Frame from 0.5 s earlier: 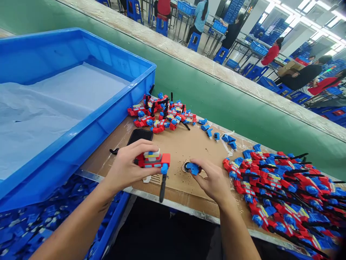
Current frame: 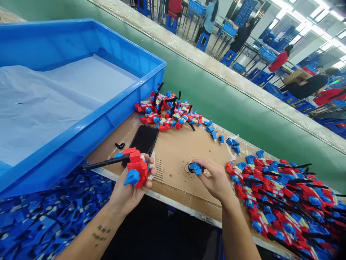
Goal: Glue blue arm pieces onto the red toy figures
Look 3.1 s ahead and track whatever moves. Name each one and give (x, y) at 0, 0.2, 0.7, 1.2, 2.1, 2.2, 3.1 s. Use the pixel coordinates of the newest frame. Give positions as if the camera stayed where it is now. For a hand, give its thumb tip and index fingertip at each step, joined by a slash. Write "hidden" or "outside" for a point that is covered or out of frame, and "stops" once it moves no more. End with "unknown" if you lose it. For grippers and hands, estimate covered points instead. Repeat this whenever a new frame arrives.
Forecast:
red toy robot figure: (137, 168) (139, 173) (146, 165) (160, 171) (155, 176) (157, 176) (171, 187)
blue toy limb piece: (196, 168) (197, 168) (201, 170) (208, 162) (219, 160) (221, 163) (205, 181)
left hand: (143, 168)/(146, 157) (137, 175)/(144, 160) (139, 159)/(148, 159) (164, 174)/(162, 162) (158, 174)/(158, 169) (160, 175)/(161, 172) (176, 191)/(169, 170)
right hand: (198, 171)/(192, 165) (198, 170)/(193, 164) (200, 172)/(196, 166) (204, 165)/(206, 156) (216, 160)/(216, 156) (216, 162)/(218, 157) (204, 185)/(204, 172)

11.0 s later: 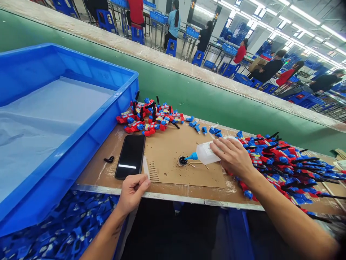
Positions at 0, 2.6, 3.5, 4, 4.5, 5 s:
white glue bottle with blue nozzle: (212, 152) outside (338, 162) (326, 161) stops
right hand: (220, 150)/(212, 145) outside outside outside (230, 156)/(224, 151) (218, 151)/(219, 143)

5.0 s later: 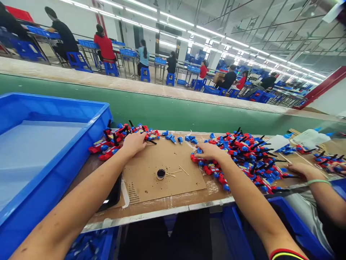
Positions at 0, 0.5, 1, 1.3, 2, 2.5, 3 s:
red toy robot figure: hidden (107, 158) (114, 215) (109, 223) (115, 218) (140, 205) (148, 209)
blue toy limb piece: (191, 139) (190, 139) (171, 168) (167, 170) (173, 158) (182, 174) (172, 190)
left hand: (147, 142)/(144, 137) (102, 155)/(91, 142) (111, 216)/(111, 207) (110, 218)/(104, 211) (103, 218)/(115, 201) (140, 208)/(139, 193) (150, 213)/(149, 200)
right hand: (195, 156)/(196, 148) (191, 139)/(194, 136) (168, 175)/(167, 167) (166, 172)/(162, 166) (165, 162)/(170, 154) (175, 177)/(177, 169) (166, 193)/(164, 182)

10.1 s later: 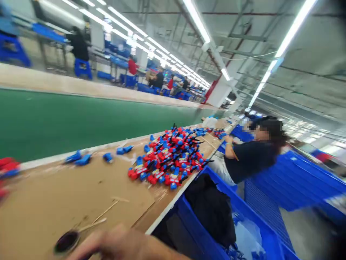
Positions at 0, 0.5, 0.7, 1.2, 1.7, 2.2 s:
blue toy limb piece: (102, 210) (98, 220) (91, 208) (64, 225) (83, 208) (73, 246)

